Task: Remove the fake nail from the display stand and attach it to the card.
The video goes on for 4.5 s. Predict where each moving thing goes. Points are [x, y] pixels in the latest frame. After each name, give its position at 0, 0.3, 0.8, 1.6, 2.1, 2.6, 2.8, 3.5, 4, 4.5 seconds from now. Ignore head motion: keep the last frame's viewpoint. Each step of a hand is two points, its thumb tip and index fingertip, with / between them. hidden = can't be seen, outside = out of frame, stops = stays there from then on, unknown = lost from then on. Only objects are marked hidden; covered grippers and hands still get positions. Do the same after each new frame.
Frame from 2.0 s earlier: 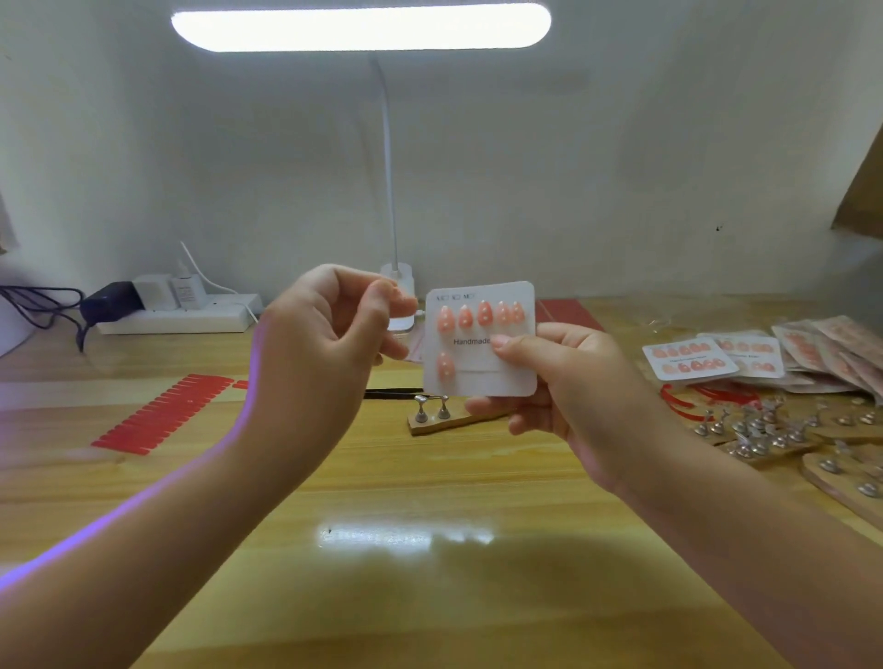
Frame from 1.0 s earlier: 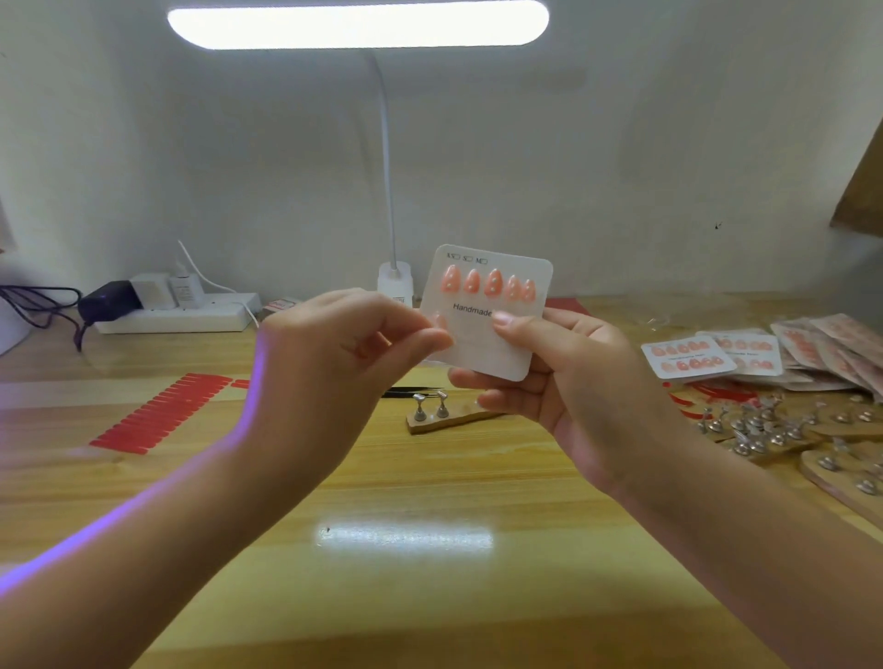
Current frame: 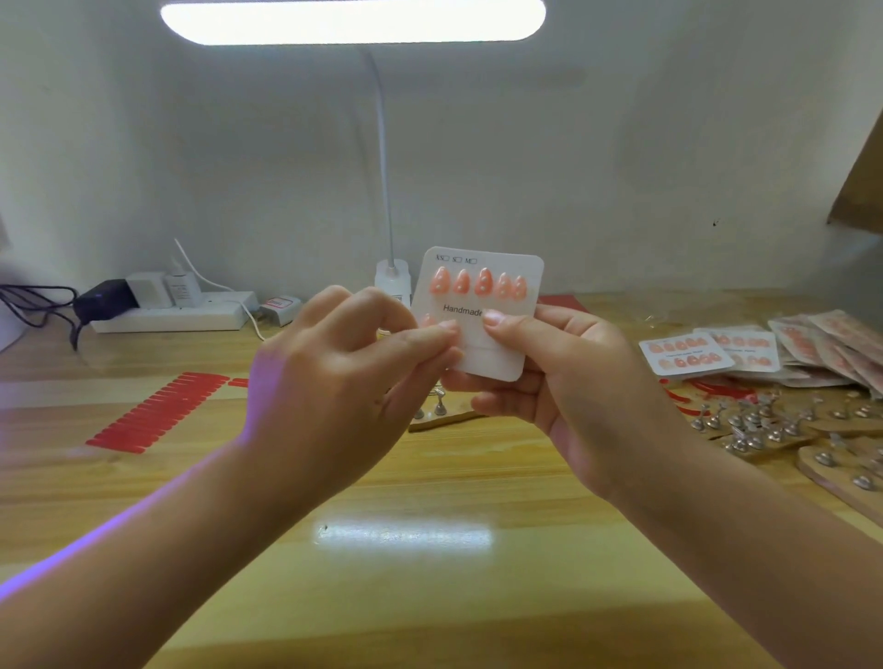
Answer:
white nail display card: [476, 313] [479, 311] [468, 318] [467, 330] [466, 350] [457, 450] [458, 464] [461, 462] [448, 466] [448, 466]
pink fake nail: [451, 328] [454, 331] [451, 344] [450, 356] [454, 369] [450, 471] [451, 480] [458, 478] [433, 474] [433, 474]
left hand: [446, 335]/[442, 326] [445, 329]/[455, 303] [452, 335]/[450, 342] [444, 349]/[448, 341] [459, 355]/[455, 350] [419, 389]/[417, 339] [430, 407]/[424, 350] [417, 407]/[413, 354] [426, 409]/[422, 357] [437, 420]/[429, 362]
right hand: [479, 322]/[461, 323] [484, 321]/[465, 320] [475, 332]/[461, 326] [477, 336]/[459, 330] [477, 354]/[464, 358] [468, 442]/[482, 403] [465, 460]/[486, 427] [474, 429]/[480, 436] [492, 389]/[501, 406] [495, 390]/[491, 397]

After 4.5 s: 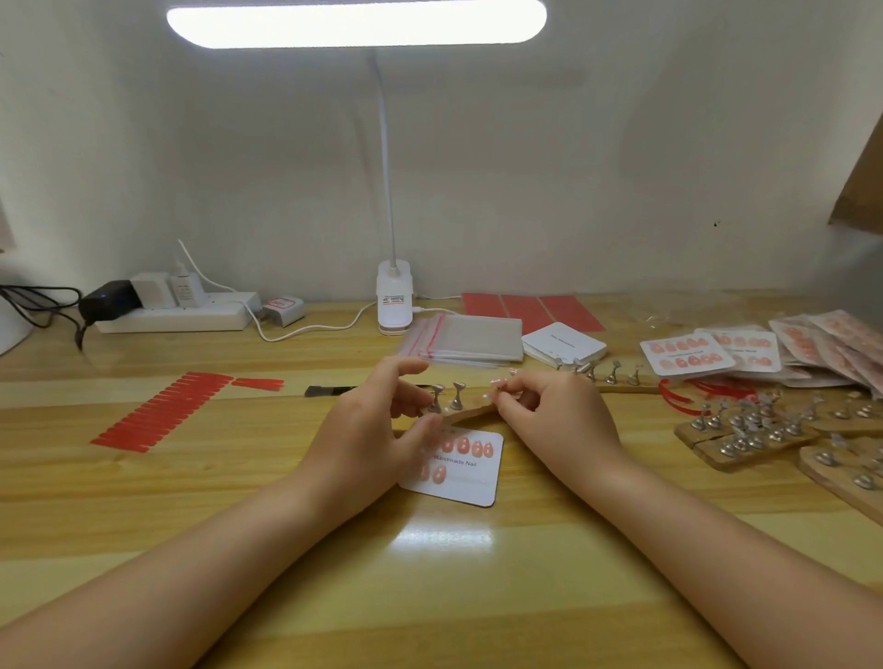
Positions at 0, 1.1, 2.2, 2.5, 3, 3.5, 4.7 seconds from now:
pink fake nail: [495, 383] [460, 400] [453, 406] [453, 402] [453, 406] [457, 409] [451, 400]
silver metal nail holder peg: [494, 396] [466, 407] hidden hidden hidden hidden [456, 404]
wooden nail display stand: [472, 410] [435, 416] stops
left hand: [440, 419]/[431, 362] [456, 410]/[446, 379] [453, 409]/[448, 398] [453, 408]/[454, 394] [457, 414]/[449, 393] [462, 421]/[449, 398] [439, 387]/[453, 390]
right hand: [497, 390]/[493, 397] [474, 404]/[462, 394] [472, 415]/[457, 405] [470, 410]/[457, 402] [467, 413]/[454, 402] [465, 414]/[456, 406] [464, 407]/[458, 403]

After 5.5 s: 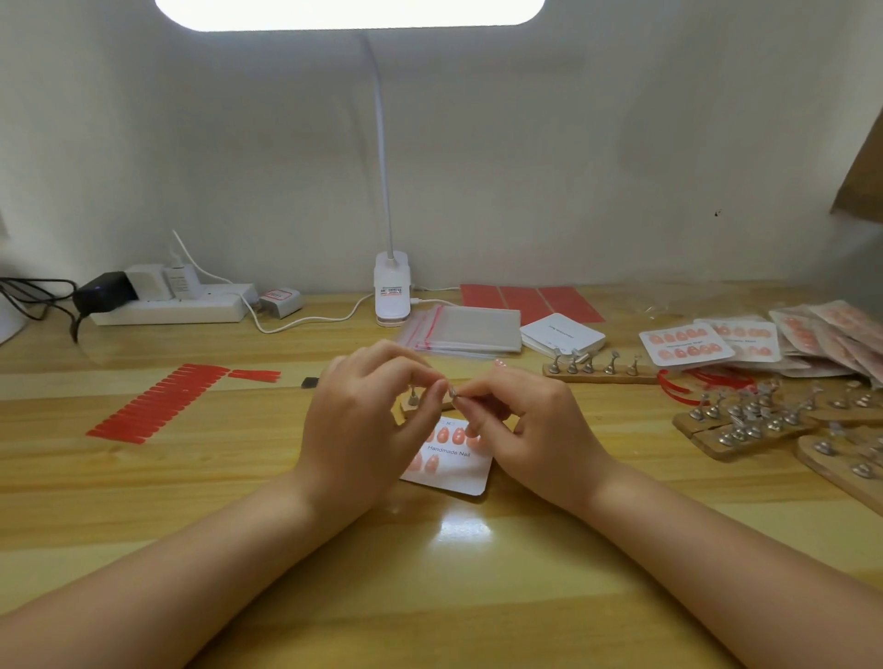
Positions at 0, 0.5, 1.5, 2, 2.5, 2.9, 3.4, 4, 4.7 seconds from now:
left hand: [445, 380]/[438, 384] [460, 396]/[443, 386] [440, 399]/[453, 384] [457, 402]/[453, 383] [452, 408]/[452, 376] [447, 405]/[451, 367] [451, 393]/[453, 381] [440, 391]/[456, 381] [439, 385]/[445, 370]

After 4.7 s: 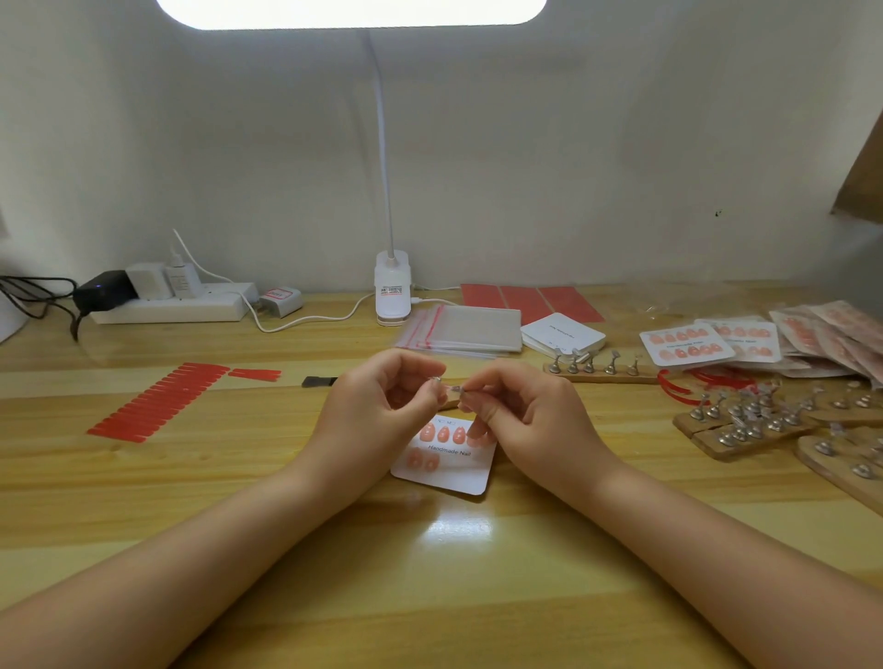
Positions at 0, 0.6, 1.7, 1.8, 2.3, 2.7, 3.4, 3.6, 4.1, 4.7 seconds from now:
silver metal nail holder peg: [457, 390] hidden [464, 382] [462, 383] [459, 384] hidden hidden hidden hidden [503, 369]
left hand: [440, 385]/[446, 369] [456, 397]/[458, 386] [448, 388]/[451, 376] [442, 385]/[450, 376] [447, 385]/[449, 374] [463, 388]/[457, 380] [458, 404]/[454, 396] [454, 400]/[453, 393] [461, 393]/[448, 391] [434, 377]/[428, 374]
right hand: [467, 397]/[462, 393] [463, 401]/[459, 398] [470, 391]/[468, 390] [468, 394]/[467, 391] [459, 396]/[454, 395] [458, 388]/[457, 397] [459, 403]/[459, 417] [462, 401]/[460, 409] [465, 396]/[466, 404] [506, 356]/[505, 367]

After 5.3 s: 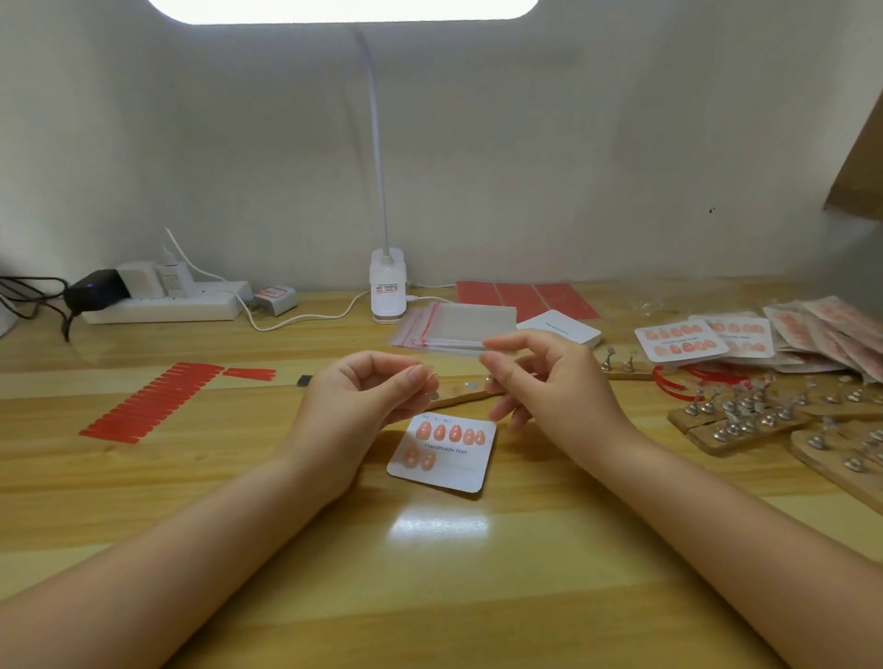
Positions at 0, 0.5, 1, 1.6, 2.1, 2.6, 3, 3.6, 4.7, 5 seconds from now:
pink fake nail: [429, 372] [422, 370] [425, 374] [423, 374] [436, 365] [432, 372] [431, 372] [438, 366] [436, 352] [469, 287]
black tweezers: [305, 379] [305, 379] [305, 379] [305, 379] [343, 383] [369, 386] [353, 301] [394, 346] [377, 333] [405, 281]
left hand: [426, 371]/[426, 365] [419, 368]/[419, 363] [420, 369]/[418, 362] [421, 375]/[412, 359] [409, 350]/[415, 343] [364, 378]/[360, 377] [329, 328]/[335, 304] [434, 361]/[439, 357] [440, 362]/[431, 329] [394, 280]/[415, 285]
right hand: [483, 356]/[483, 347] [441, 372]/[451, 361] [453, 381]/[462, 347] [426, 386]/[426, 373] [436, 373]/[431, 369] [432, 381]/[424, 371] [432, 381]/[423, 368] [433, 377]/[429, 375] [446, 352]/[432, 351] [470, 301]/[468, 287]

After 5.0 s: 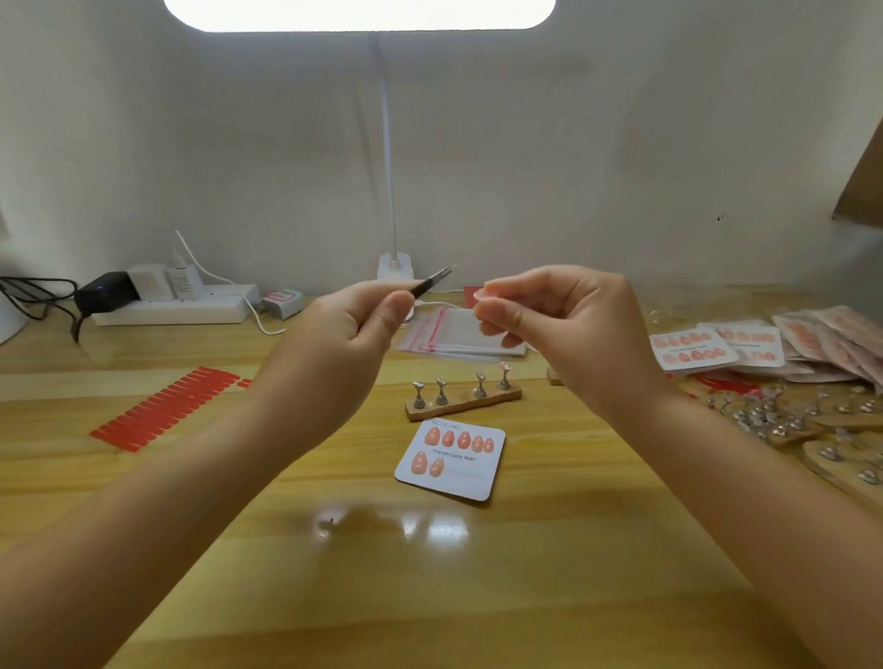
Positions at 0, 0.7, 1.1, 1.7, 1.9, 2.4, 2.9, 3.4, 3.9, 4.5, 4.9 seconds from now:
pink fake nail: [481, 294] [476, 279] [470, 280] [465, 303] [466, 306] [468, 300] [477, 297] [465, 293] [461, 303] [466, 308] [465, 318]
black tweezers: [421, 288] [418, 309] [420, 310] [436, 319] [438, 321] [428, 314] [419, 291] [421, 315] [420, 327] [425, 318] [377, 354]
left hand: [407, 286]/[427, 291] [427, 315]/[446, 278] [426, 322]/[443, 287] [421, 331]/[436, 316] [418, 333]/[431, 323] [406, 319]/[420, 312] [406, 301]/[426, 288] [415, 327]/[433, 307] [419, 331]/[426, 329] [398, 334]/[409, 326] [352, 342]/[366, 354]
right hand: [482, 308]/[480, 294] [471, 296]/[473, 264] [472, 295]/[470, 280] [463, 314]/[462, 304] [466, 315]/[465, 309] [466, 312]/[470, 309] [475, 309]/[476, 300] [466, 305]/[468, 295] [463, 317]/[459, 309] [465, 322]/[466, 316] [464, 327]/[464, 320]

